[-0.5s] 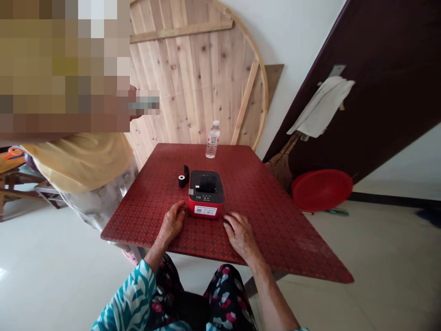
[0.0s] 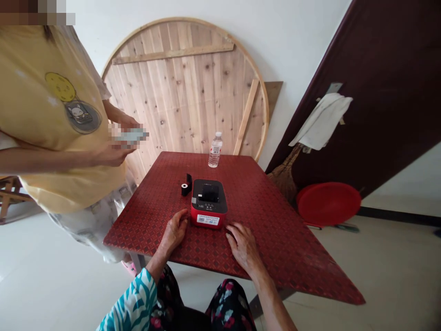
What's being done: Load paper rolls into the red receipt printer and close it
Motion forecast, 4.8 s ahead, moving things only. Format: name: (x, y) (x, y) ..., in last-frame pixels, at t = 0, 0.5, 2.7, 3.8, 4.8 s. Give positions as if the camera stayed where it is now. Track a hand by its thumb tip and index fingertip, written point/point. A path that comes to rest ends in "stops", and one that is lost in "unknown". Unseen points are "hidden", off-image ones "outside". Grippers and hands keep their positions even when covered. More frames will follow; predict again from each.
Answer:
left hand: (185, 220)/(188, 211) (186, 219)/(189, 211) (194, 200)/(191, 199) (184, 194)/(185, 190) (204, 194)/(212, 192)
right hand: (229, 232)/(225, 227) (229, 234)/(225, 228) (226, 223)/(221, 218) (232, 189)/(229, 185) (239, 206)/(234, 201)

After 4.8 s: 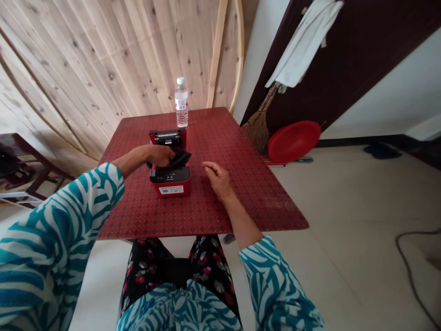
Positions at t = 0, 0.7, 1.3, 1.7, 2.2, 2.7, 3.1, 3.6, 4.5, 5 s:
black paper roll with white core: (147, 161) (147, 161) (147, 161) (147, 161) (147, 161) (140, 144) (167, 150) (174, 156) (168, 160) (171, 168)
black paper roll with white core: (176, 161) (176, 160) (127, 152) (139, 161) stops
left hand: (165, 164)/(172, 160) (169, 167)/(174, 163) (131, 156)/(122, 150) (143, 167)/(140, 160) (145, 161)/(144, 152) (142, 146)/(139, 146) (159, 165)/(159, 155) (164, 166)/(168, 159) (170, 166)/(171, 164) (170, 178)/(172, 176)
right hand: (205, 167)/(201, 164) (202, 172)/(196, 169) (201, 174)/(196, 171) (202, 174)/(197, 171) (201, 174)/(198, 171) (201, 174)/(196, 171) (201, 174)/(195, 171) (199, 175)/(193, 171) (200, 173)/(194, 170) (186, 129)/(180, 130)

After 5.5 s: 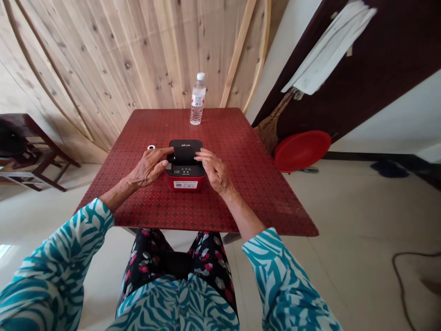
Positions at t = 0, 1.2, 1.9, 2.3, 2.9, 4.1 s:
left hand: (168, 164)/(176, 150) (170, 164)/(166, 162) (172, 164)/(172, 168) (169, 164)/(170, 169) (169, 165)/(169, 168) (181, 158)/(185, 159)
right hand: (204, 160)/(193, 159) (214, 188)/(209, 182) (213, 188)/(208, 183) stops

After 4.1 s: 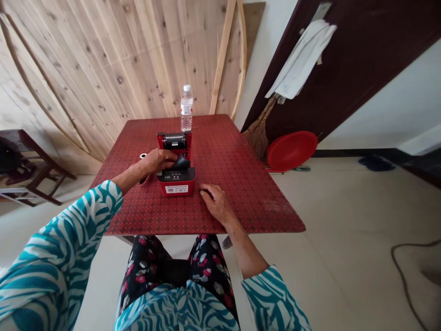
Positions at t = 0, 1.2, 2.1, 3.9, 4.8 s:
red receipt printer's hinged lid: (175, 141) (175, 141) (175, 141) (175, 141) (173, 154)
black paper roll with white core: (178, 163) hidden (156, 152) stops
black paper roll with white core: (144, 157) (144, 157) (144, 157) (174, 160) hidden
right hand: (202, 192)/(197, 189) (203, 192)/(198, 190) (203, 191)/(200, 189) (199, 193)/(195, 189) (193, 157)/(183, 161)

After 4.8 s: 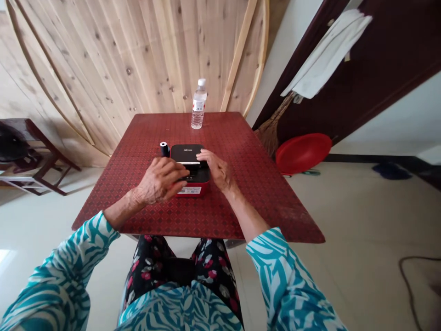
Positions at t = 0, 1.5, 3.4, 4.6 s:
red receipt printer's hinged lid: (187, 153) (188, 139) stops
left hand: (187, 183)/(189, 172) (172, 172)/(170, 167) unknown
right hand: (209, 157)/(197, 161) (215, 194)/(209, 193) stops

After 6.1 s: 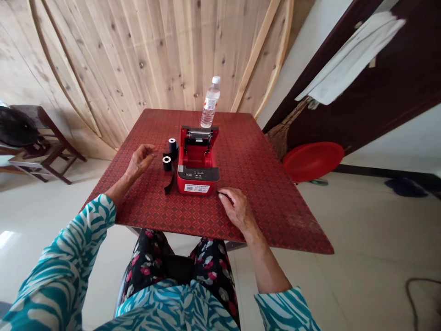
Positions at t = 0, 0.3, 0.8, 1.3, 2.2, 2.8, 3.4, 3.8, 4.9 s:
red receipt printer's hinged lid: (199, 137) (199, 137) (199, 137) (199, 137) (199, 137) (199, 139) (199, 151) stops
black paper roll with white core: (173, 146) (174, 144) (142, 112) (197, 161) (200, 160) (199, 164) hidden hidden hidden
left hand: (161, 156)/(158, 150) (174, 150)/(175, 143) (149, 114)/(147, 104) (185, 159)/(199, 158) (196, 169)/(200, 168) (198, 181)/(202, 176) (186, 169)/(190, 159) (182, 167)/(188, 162) (182, 166)/(170, 173)
right hand: (221, 195)/(215, 193) (221, 194)/(216, 192) (220, 194)/(215, 192) (219, 194)/(214, 193) (223, 188)/(217, 185) (222, 128)/(212, 125) (221, 165)/(206, 163) (222, 165)/(206, 164) (222, 193)/(216, 192)

